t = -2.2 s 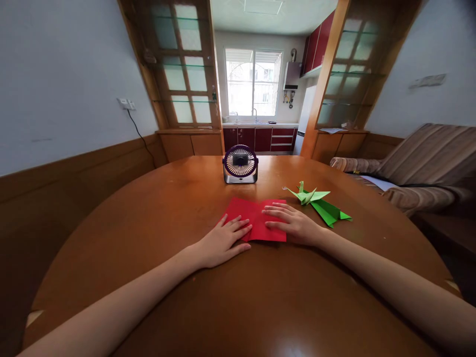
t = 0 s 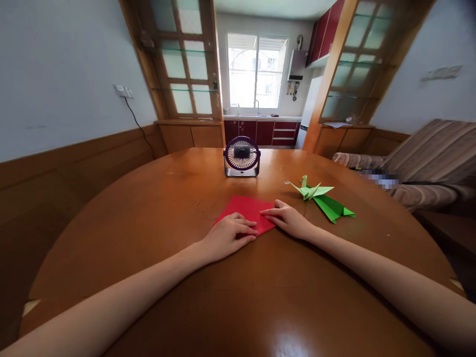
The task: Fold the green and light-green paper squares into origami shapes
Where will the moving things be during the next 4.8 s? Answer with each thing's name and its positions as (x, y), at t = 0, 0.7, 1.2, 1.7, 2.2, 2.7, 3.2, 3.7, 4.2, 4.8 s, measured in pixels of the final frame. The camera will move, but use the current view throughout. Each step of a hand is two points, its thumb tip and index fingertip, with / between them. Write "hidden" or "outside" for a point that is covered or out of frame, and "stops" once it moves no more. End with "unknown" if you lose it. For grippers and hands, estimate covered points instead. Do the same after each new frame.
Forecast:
red origami paper: (251, 213) (251, 212) (251, 211) (251, 210) (252, 210) (252, 210) (253, 210) (258, 211) (261, 213) (263, 214)
left hand: (255, 238)/(260, 236) (255, 235)/(254, 239) (255, 236)/(250, 239) (255, 236)/(250, 238) (255, 240)/(253, 237) (254, 240)/(263, 234) (257, 235)/(260, 234) (256, 239)/(256, 232) stops
right hand: (267, 217)/(259, 215) (267, 217)/(259, 215) (267, 217)/(259, 215) (267, 217)/(259, 216) (268, 217)/(259, 215) (267, 217)/(259, 215) (267, 217)/(260, 216) (271, 226)/(266, 226) (274, 237)/(267, 236) (295, 220)/(297, 228)

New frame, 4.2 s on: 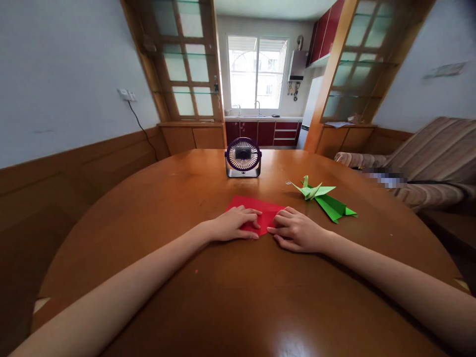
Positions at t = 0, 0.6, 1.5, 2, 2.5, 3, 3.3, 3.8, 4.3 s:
red origami paper: (263, 213) (264, 214) (267, 215) (263, 214) (258, 210) (256, 207) (261, 219) (260, 223) (253, 230)
left hand: (257, 239)/(258, 232) (259, 239)/(258, 232) (274, 230)/(261, 221) (257, 244)/(258, 226) (258, 236)/(262, 232) (247, 223)/(249, 223) (242, 225)/(251, 224) (237, 220)/(247, 222) (241, 226)/(250, 220)
right hand: (276, 237)/(268, 236) (296, 220)/(299, 228) (284, 229)/(275, 230) (292, 226)/(286, 229) (296, 222)/(292, 225) (286, 239)/(280, 240) (285, 223)/(277, 224) (269, 204)/(266, 201) (266, 214)/(263, 203)

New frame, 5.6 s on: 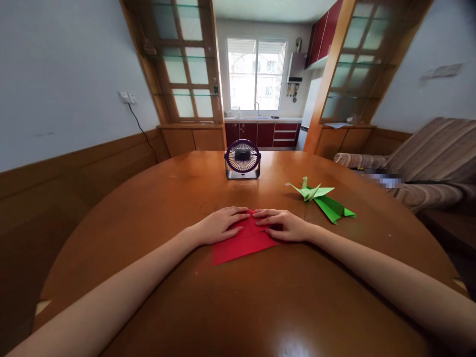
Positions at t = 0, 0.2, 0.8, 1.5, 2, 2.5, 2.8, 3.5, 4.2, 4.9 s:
left hand: (242, 229)/(252, 217) (242, 229)/(252, 219) (242, 229)/(251, 223) (242, 229)/(250, 223) (242, 233)/(254, 227) (249, 229)/(256, 229) (248, 228)/(254, 228) (262, 237)/(267, 220) (253, 223)/(253, 209) (246, 221)/(249, 202)
right hand: (268, 233)/(254, 227) (268, 233)/(254, 229) (268, 234)/(255, 230) (269, 234)/(254, 230) (270, 234)/(254, 231) (268, 233)/(255, 230) (273, 236)/(263, 231) (284, 235)/(274, 231) (284, 234)/(274, 229) (273, 230)/(266, 226)

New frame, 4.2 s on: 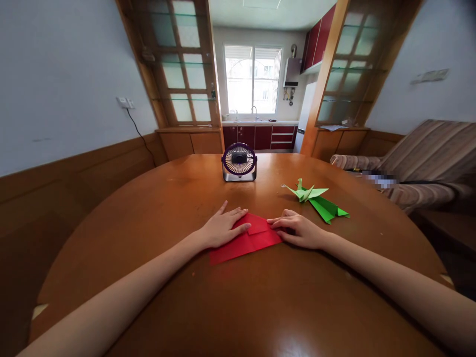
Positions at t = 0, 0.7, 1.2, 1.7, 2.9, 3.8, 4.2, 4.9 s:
red origami paper: (248, 238) (246, 237) (247, 240) (255, 234) (249, 227) (247, 229) (246, 229) (252, 230)
left hand: (249, 224)/(249, 211) (242, 222)/(245, 204) (248, 235)/(248, 212) (250, 258)/(255, 226) (234, 233)/(233, 239) (227, 230)/(209, 229) (226, 228)/(229, 216) (248, 230)/(255, 225)
right hand: (279, 234)/(269, 230) (268, 231)/(262, 227) (270, 234)/(264, 230) (277, 249)/(264, 231) (274, 231)/(269, 234) (270, 221)/(279, 225) stops

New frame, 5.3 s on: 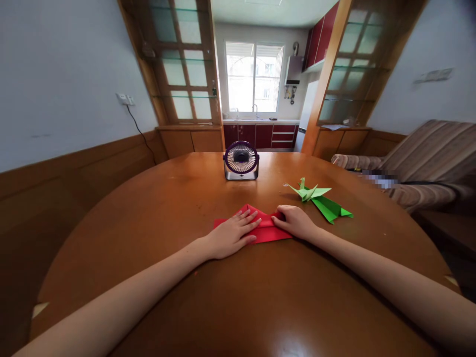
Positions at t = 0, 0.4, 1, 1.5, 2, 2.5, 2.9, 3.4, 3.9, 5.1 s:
red origami paper: (259, 228) (260, 229) (256, 228) (248, 227) (247, 227) (249, 227) (251, 226) (251, 226) (248, 225) (255, 213)
left hand: (256, 239)/(262, 222) (258, 251)/(266, 224) (259, 247)/(267, 225) (233, 248)/(245, 227) (224, 233)/(229, 236) (216, 230)/(212, 242) (238, 246)/(244, 232) (240, 229)/(241, 228) (241, 225)/(236, 228) (258, 250)/(256, 208)
right hand: (273, 218)/(281, 222) (273, 218)/(280, 222) (274, 235)/(261, 230) (267, 240)/(253, 228) (272, 238)/(268, 235) (287, 228)/(293, 236) (281, 239)/(279, 227) (272, 234)/(267, 229) (256, 224)/(259, 223) (255, 216)/(255, 214)

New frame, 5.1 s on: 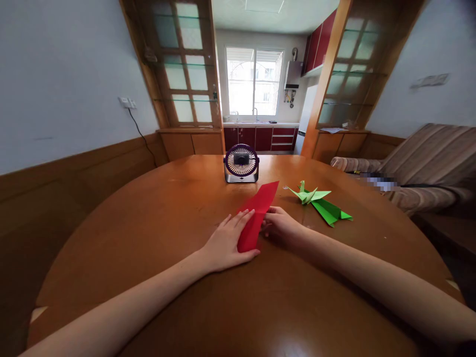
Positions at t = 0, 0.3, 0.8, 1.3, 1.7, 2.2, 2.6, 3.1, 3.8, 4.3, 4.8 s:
left hand: (258, 253)/(256, 211) (249, 251)/(255, 224) (233, 239)/(244, 228) (234, 229)/(237, 231) (232, 220)/(225, 229) (227, 219)/(215, 228) (226, 219)/(221, 213) (251, 240)/(254, 220) (250, 247)/(255, 222) (250, 251)/(254, 225) (236, 228)/(233, 236)
right hand: (255, 220)/(255, 217) (269, 216)/(270, 213) (277, 222)/(260, 220) (278, 227)/(269, 227) (275, 215)/(274, 216) (273, 212)/(275, 211) (273, 212)/(274, 207) (273, 213)/(273, 208) (275, 213)/(271, 211) (275, 213)/(272, 214) (275, 214)/(272, 215)

